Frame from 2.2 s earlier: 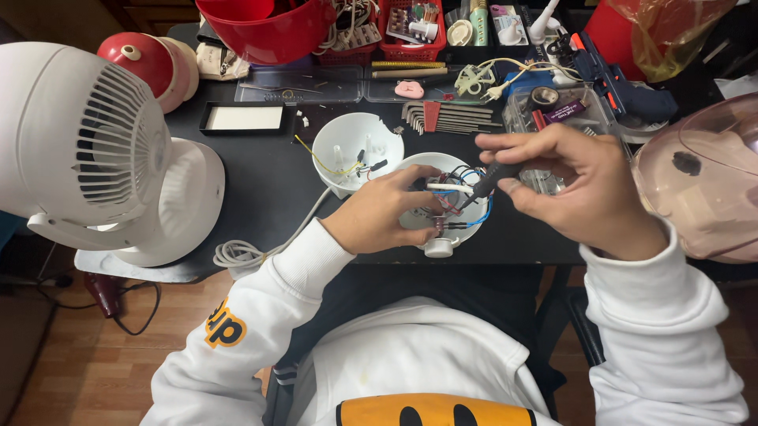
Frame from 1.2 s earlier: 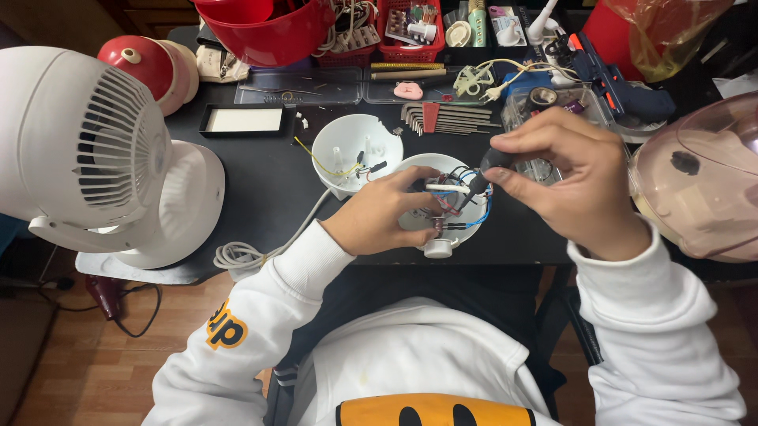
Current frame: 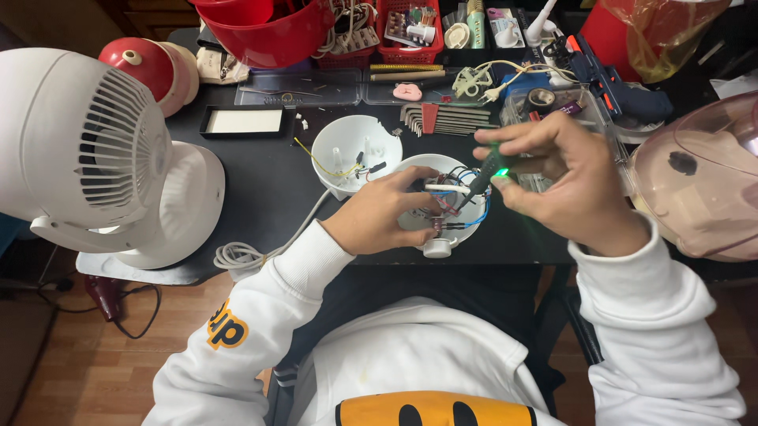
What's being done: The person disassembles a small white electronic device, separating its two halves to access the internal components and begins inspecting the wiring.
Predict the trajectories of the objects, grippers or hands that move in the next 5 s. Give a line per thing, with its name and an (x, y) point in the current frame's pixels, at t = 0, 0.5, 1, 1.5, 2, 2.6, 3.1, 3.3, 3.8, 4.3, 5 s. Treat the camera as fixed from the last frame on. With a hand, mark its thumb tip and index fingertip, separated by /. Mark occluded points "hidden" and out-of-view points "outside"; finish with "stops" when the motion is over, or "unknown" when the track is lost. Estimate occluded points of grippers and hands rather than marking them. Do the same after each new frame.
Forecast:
right hand: (494, 183)/(514, 155) (487, 173)/(503, 138) (484, 175)/(497, 149) (496, 175)/(511, 159) (475, 177)/(500, 150) (481, 178)/(492, 164) (498, 184)/(512, 163) (479, 190)/(504, 158) (496, 171)/(498, 158) (491, 171)/(492, 157) (472, 189)/(502, 166)

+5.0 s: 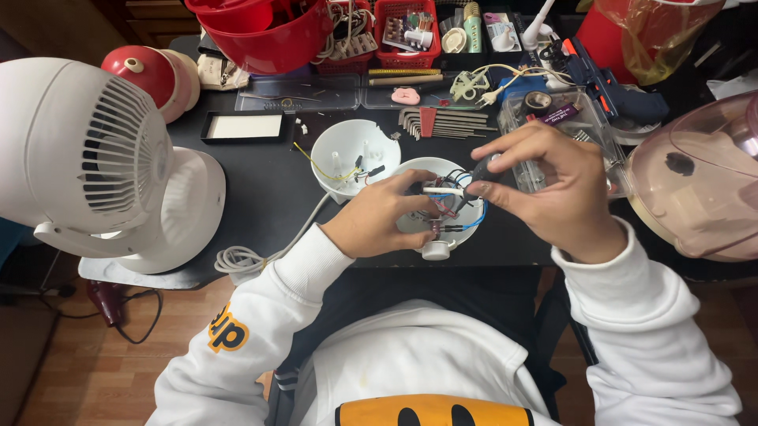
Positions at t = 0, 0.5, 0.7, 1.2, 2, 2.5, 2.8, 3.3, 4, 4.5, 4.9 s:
left hand: (433, 234)/(439, 217) (434, 235)/(440, 217) (434, 234)/(439, 217) (433, 235)/(441, 217) (433, 235)/(440, 218) (433, 234)/(440, 216) (432, 235)/(442, 217) (448, 207)/(427, 188) (457, 214)/(438, 215) (452, 214)/(457, 216) (451, 214)/(457, 215)
right hand: (468, 191)/(497, 168) (461, 190)/(487, 153) (475, 179)/(492, 153) (481, 177)/(499, 160) (489, 177)/(487, 153) (487, 174)/(493, 146) (464, 179)/(492, 150) (490, 172)/(495, 148) (500, 171)/(503, 155) (493, 171)/(499, 160) (488, 169)/(508, 142)

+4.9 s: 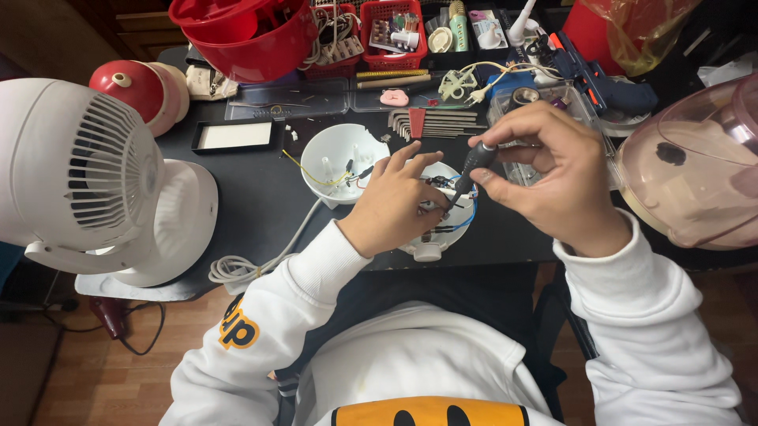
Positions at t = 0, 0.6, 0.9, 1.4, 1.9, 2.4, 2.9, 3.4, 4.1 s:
black screwdriver with green light: (471, 172) (466, 176) (481, 170) (493, 162) (497, 158) (494, 158) (494, 158) (489, 161) (485, 161)
shallow black tray with white lining: (233, 135) (233, 135) (233, 135) (233, 135) (233, 135) (238, 144) (259, 181) (280, 189) (290, 197)
left hand: (440, 214)/(447, 214) (442, 215)/(447, 218) (441, 215)/(449, 218) (449, 212)/(442, 211) (242, 66)/(235, 70) (273, 150)/(266, 153) (283, 206)/(275, 211) (281, 225)/(271, 227) (268, 235)/(264, 235)
right hand: (470, 169)/(487, 141) (456, 185)/(477, 161) (480, 172)/(509, 143) (492, 166)/(530, 139) (498, 161)/(536, 133) (494, 161)/(530, 135) (490, 164)/(527, 137) (485, 168)/(522, 141) (482, 169)/(517, 139)

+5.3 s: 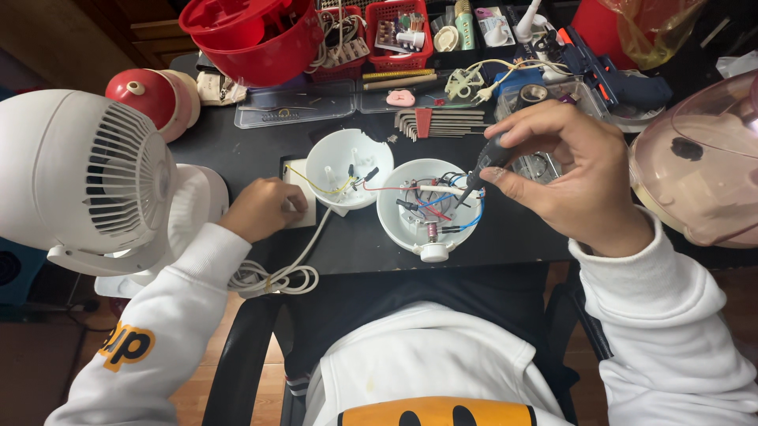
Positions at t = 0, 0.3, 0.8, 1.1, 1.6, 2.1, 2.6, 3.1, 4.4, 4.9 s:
black screwdriver with green light: (484, 164) (485, 163) (486, 163) (484, 162) (473, 169) (439, 189) (443, 191) (438, 196) stops
left hand: (295, 218)/(301, 214) (297, 206)/(293, 202) (291, 204)/(295, 201) (307, 213)/(311, 217) (408, 223)/(409, 190) (422, 233)/(415, 196) (427, 234)/(414, 205) stops
right hand: (481, 172)/(512, 143) (483, 170)/(513, 142) (484, 169)/(516, 140) (484, 166)/(502, 120) (482, 174)/(488, 139) (444, 187)/(439, 164) (447, 187)/(442, 169) (446, 195)/(433, 179) (442, 213)/(426, 176) (446, 198)/(444, 171)

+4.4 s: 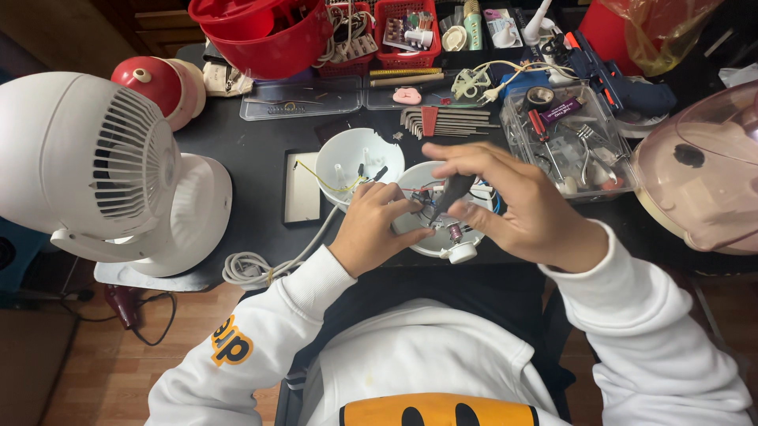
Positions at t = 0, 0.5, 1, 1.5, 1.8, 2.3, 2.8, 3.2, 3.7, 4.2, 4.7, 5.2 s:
right hand: (452, 210)/(436, 173) (455, 196)/(455, 169) (452, 200)/(450, 175) (438, 200)/(449, 172) (430, 213)/(447, 174) (426, 219)/(440, 183) (442, 199)/(446, 181) (444, 200)/(453, 162) (435, 201)/(453, 176) (435, 201)/(449, 178) (440, 204)/(451, 185) (437, 208)/(459, 188)

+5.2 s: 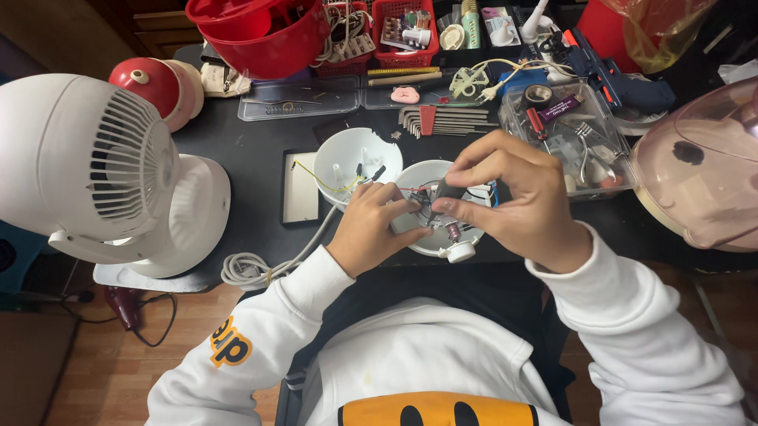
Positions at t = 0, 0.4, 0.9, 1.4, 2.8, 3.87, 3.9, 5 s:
left hand: (429, 231)/(418, 208) (430, 231)/(418, 209) (429, 232)/(419, 210) (429, 231)/(418, 209) (430, 232)/(419, 209) (428, 229)/(425, 218) (428, 228)/(425, 219) (425, 229)/(423, 224)
right hand: (435, 206)/(457, 186) (434, 221)/(443, 187) (445, 195)/(446, 174) (450, 200)/(454, 182) (436, 209)/(450, 194) (439, 210)/(463, 182) (439, 209)/(463, 183) (448, 195)/(449, 173)

